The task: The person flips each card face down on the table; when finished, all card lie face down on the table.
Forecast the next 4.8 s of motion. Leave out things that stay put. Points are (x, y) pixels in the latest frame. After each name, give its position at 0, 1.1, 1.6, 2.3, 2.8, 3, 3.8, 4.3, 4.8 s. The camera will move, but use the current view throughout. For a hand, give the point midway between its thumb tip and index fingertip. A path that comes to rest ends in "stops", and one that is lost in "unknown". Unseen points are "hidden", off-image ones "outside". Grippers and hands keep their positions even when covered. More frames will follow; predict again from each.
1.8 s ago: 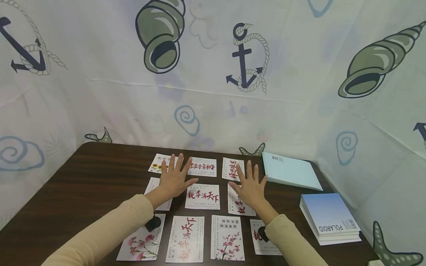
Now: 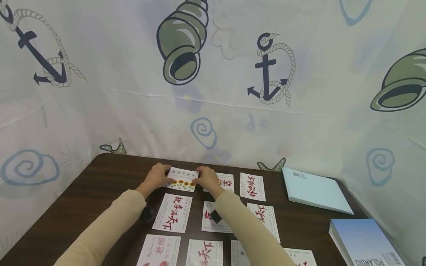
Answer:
left hand: (167, 174) (164, 169) (169, 161) (159, 175) (160, 178) (159, 178) (173, 170) (203, 171) (209, 170)
right hand: (189, 176) (173, 181) (173, 176) (185, 179) (191, 181) (210, 176) (226, 180) stops

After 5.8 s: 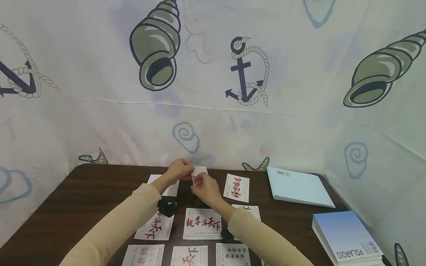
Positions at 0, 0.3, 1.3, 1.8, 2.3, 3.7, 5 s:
white card with red calligraphy: (199, 175) (201, 173) (201, 188) stops
left hand: (187, 169) (190, 167) (183, 186) (183, 185) (203, 177) (219, 172) (222, 184)
right hand: (189, 183) (200, 176) (209, 191) (239, 179) (241, 182) (223, 185) (243, 188)

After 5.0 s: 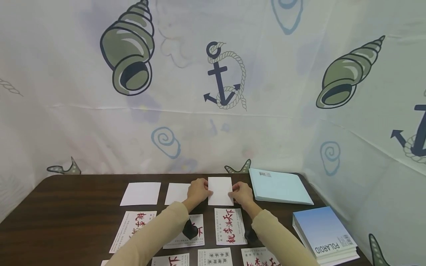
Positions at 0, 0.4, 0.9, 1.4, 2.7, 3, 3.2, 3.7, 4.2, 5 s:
white card with red calligraphy: (132, 229) (132, 229) (132, 229) (132, 229) (123, 235) (123, 235) (125, 235) (122, 232) (129, 229) (126, 233)
left hand: (205, 188) (204, 189) (204, 191) (192, 186) (120, 219) (119, 218) (118, 215) (120, 208) (129, 212) (114, 219)
right hand: (225, 191) (225, 192) (225, 192) (214, 188) (144, 217) (144, 216) (143, 217) (118, 230) (131, 219) (137, 232)

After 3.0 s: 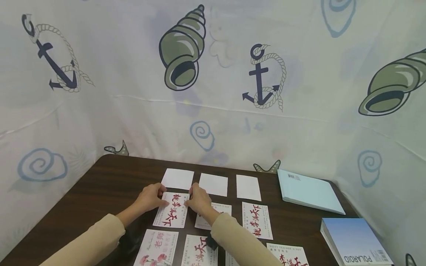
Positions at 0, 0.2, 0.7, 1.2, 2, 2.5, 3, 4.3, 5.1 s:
white card with large red calligraphy: (214, 216) (214, 216) (214, 216) (214, 216) (214, 216) (214, 216) (213, 216) (212, 211) (214, 204)
left hand: (161, 197) (161, 195) (163, 188) (170, 193) (158, 198) (157, 198) (158, 198) (198, 197) (202, 199)
right hand: (182, 198) (181, 199) (163, 207) (175, 198) (177, 211) (196, 202) (222, 209) (203, 211) (212, 201)

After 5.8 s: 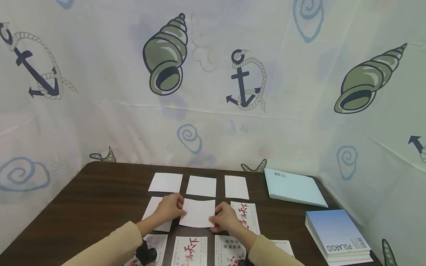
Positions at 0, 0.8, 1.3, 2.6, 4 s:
white card with red calligraphy: (246, 217) (246, 217) (245, 217) (246, 214) (240, 203)
left hand: (179, 208) (179, 208) (180, 206) (228, 199) (225, 206)
right hand: (206, 215) (225, 201) (249, 204) (249, 203) (245, 202)

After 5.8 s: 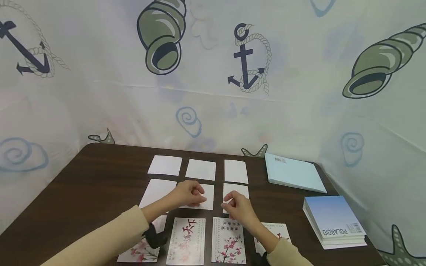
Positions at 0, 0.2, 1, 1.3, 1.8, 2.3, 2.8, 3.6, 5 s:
pink carnation card: (142, 242) (142, 242) (136, 241) (136, 241) (137, 240) (145, 234) (141, 231) (141, 239) (142, 242)
left hand: (199, 196) (172, 204) (130, 224) (132, 219) (135, 214) (140, 211) (131, 217) (131, 222) (173, 219)
right hand: (217, 202) (192, 211) (158, 224) (158, 224) (132, 236) (142, 229) (151, 229) (157, 237) (196, 221)

